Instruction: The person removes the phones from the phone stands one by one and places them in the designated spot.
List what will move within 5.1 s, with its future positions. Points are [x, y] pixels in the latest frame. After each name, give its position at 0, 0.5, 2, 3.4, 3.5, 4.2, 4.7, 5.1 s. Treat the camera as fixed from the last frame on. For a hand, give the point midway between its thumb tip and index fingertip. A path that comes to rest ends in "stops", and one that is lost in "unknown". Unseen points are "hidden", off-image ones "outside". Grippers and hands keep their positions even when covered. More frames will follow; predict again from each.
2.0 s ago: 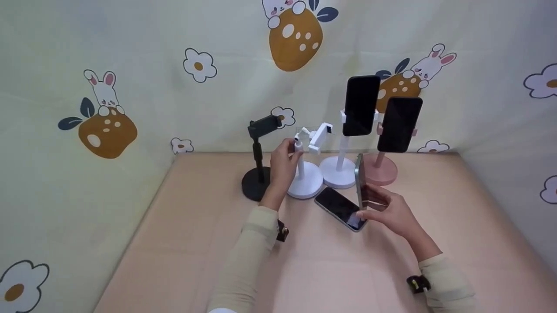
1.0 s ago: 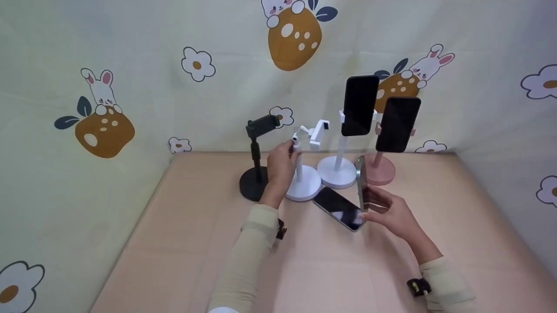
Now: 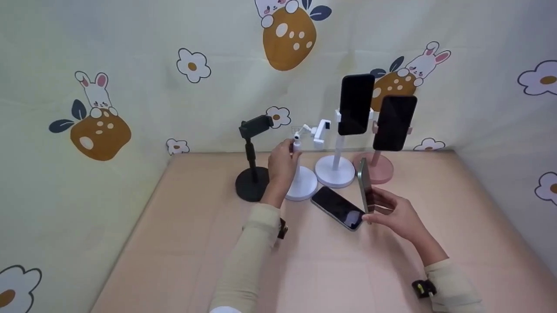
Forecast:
green-edged smartphone: [366, 185] [367, 186] [368, 189] [366, 195] stops
left hand: [294, 148] [295, 148] [290, 161] [283, 170] [283, 170] [282, 172] stops
right hand: [363, 203] [365, 204] [367, 206] [366, 210] [366, 209] [367, 211] [371, 214] [375, 216]

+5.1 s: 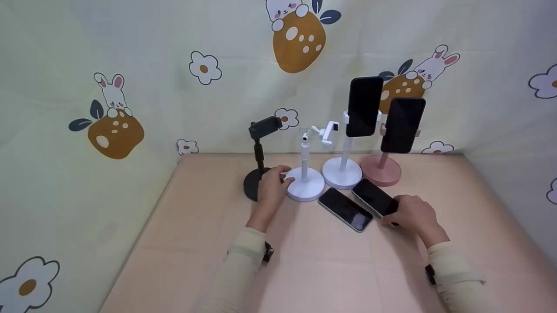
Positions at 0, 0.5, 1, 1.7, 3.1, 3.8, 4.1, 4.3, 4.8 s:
right hand: [382, 218] [386, 220] [383, 217] [382, 218] [381, 214] [377, 200] [372, 192] [367, 187] [355, 173]

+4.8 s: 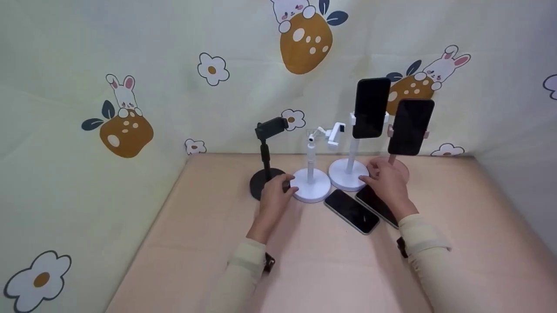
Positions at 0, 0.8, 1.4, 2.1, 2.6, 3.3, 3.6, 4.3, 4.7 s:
black smartphone: [371, 108] [371, 108] [372, 108] [379, 105] [392, 108] [385, 130] [372, 137] [333, 145] [313, 151]
white phone stand: [352, 155] [352, 155] [352, 154] [351, 151] [358, 156] [350, 178] [337, 186] [305, 198] [292, 202]
right hand: [361, 174] [350, 148] [351, 146] [352, 140] [359, 146] [349, 168] [335, 176] [301, 190] [287, 195]

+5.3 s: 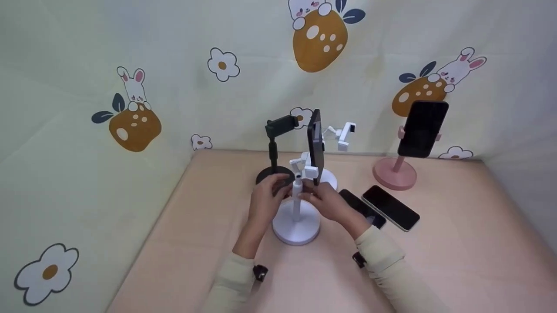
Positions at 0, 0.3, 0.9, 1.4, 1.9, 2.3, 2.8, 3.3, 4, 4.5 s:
white phone stand: [297, 200] [297, 201] [297, 203] [298, 206] [301, 209] [306, 214] stops
left hand: [286, 184] [287, 184] [296, 174] [303, 167] [308, 171] stops
right hand: [291, 193] [291, 193] [291, 193] [295, 190] [314, 171] [314, 169] [313, 169] [314, 169] [317, 169] [318, 170]

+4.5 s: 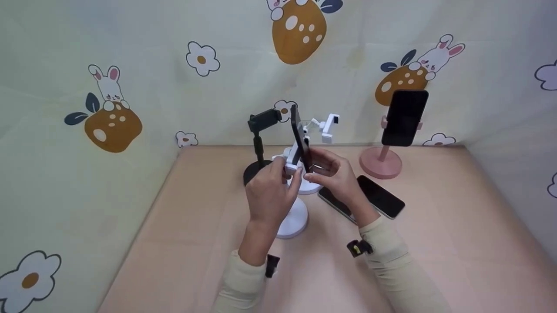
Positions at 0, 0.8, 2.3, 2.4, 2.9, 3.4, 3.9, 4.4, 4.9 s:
black smartphone: [300, 139] [301, 142] [325, 148] [326, 148] [339, 151] [348, 154] [357, 156] [368, 159] [377, 163]
white phone stand: [290, 210] [289, 210] [287, 205] [286, 205] [285, 203] stops
left hand: [290, 169] [289, 170] [284, 175] [283, 176] [281, 180] stops
right hand: [302, 163] [302, 167] [328, 172] [330, 173] [342, 174] [351, 177] [361, 178] [371, 181] [381, 185]

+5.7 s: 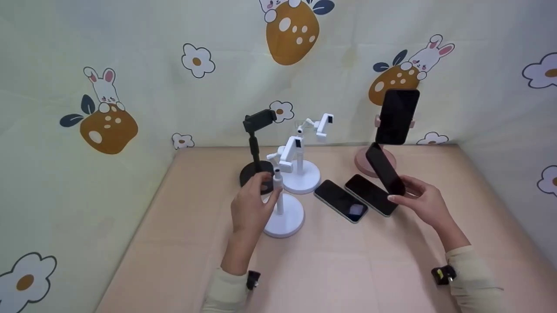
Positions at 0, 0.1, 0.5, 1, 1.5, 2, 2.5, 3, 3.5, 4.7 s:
black smartphone: [385, 170] [387, 171] [391, 177] [397, 180] [402, 184] [405, 188] [408, 191] stops
right hand: [392, 188] [394, 189] [398, 193] [402, 195] [408, 199] [413, 202] [416, 204] [415, 206] stops

